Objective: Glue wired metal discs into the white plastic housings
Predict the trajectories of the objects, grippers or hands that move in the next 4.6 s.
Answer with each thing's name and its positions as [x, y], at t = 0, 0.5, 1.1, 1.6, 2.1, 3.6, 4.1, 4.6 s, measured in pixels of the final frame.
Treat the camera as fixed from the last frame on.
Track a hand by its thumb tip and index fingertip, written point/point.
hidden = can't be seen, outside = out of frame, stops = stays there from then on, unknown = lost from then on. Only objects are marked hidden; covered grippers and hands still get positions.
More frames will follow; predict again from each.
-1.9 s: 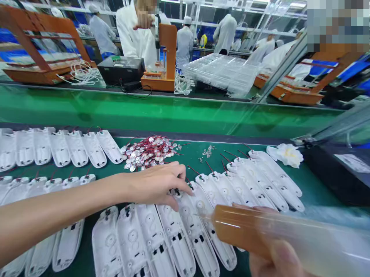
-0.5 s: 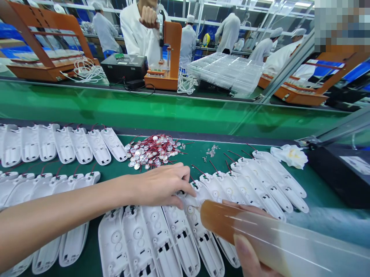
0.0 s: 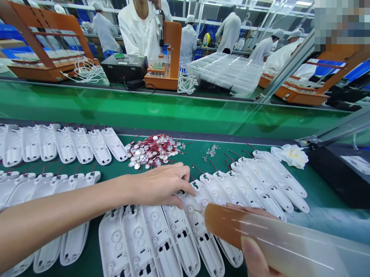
glue syringe with amber glue: [290, 242] [295, 239] [257, 238] [252, 240] hidden outside [326, 242] [335, 270]
left hand: [180, 206]/[195, 196] [174, 209]/[191, 193] [166, 210]/[180, 198] stops

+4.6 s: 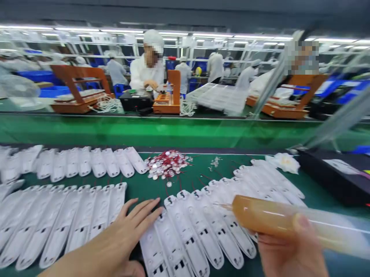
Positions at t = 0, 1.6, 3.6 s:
glue syringe with amber glue: [304, 227] [243, 233] hidden
left hand: [144, 267]/[160, 211] [173, 215]/[179, 203] [160, 234]/[172, 219]
right hand: [283, 208]/[281, 201] [214, 223]/[227, 218] unknown

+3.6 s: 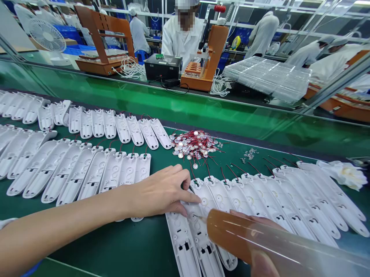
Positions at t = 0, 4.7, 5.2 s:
glue syringe with amber glue: hidden [249, 245] [365, 256]
left hand: [187, 212]/[201, 201] [169, 214]/[183, 204] [169, 217]/[183, 203]

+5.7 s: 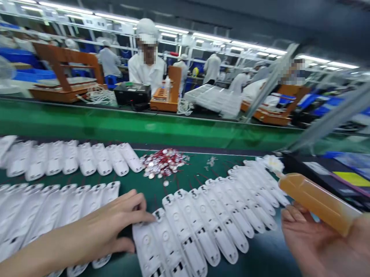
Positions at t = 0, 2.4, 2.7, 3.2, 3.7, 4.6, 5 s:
glue syringe with amber glue: [327, 206] hidden [357, 177] stops
metal disc with red wires: hidden hidden [183, 154] [209, 164] [271, 168] [266, 169] [266, 169]
left hand: [134, 237]/[155, 220] [181, 153]/[183, 153] [184, 150]/[180, 151] [207, 163]/[199, 162] [167, 178]/[170, 183] [174, 156]/[168, 156] [175, 157]/[171, 155]
right hand: [364, 215]/[300, 193] [276, 162]/[272, 159] [257, 154]/[251, 156] [213, 165]/[208, 166] [278, 173]/[274, 172] [266, 169]/[265, 171] [265, 169]/[263, 170]

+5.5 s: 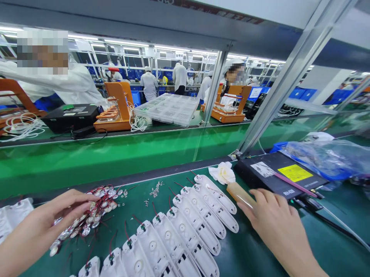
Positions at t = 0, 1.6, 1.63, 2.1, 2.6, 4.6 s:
metal disc with red wires: hidden [187, 219] [191, 213] [209, 191] [209, 196] hidden
left hand: [90, 206]/[95, 200] [119, 214]/[123, 215] [112, 207]/[117, 209] [105, 203]/[104, 207] [101, 197]/[108, 197] [87, 218]/[88, 222]
right hand: [242, 198]/[248, 193] [197, 217]/[197, 210] [197, 217]/[197, 210] [213, 190]/[214, 194] [213, 194]/[213, 198] [216, 204]/[219, 202]

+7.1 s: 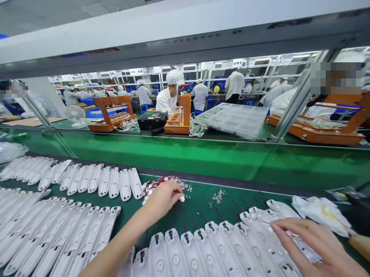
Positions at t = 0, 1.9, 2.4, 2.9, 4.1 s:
metal disc with red wires: hidden [196, 207] [222, 225] [254, 248] [240, 250]
left hand: [180, 195]/[183, 197] [194, 203]/[197, 206] [210, 233]/[208, 229] [174, 200]/[177, 198] [180, 187]/[184, 189]

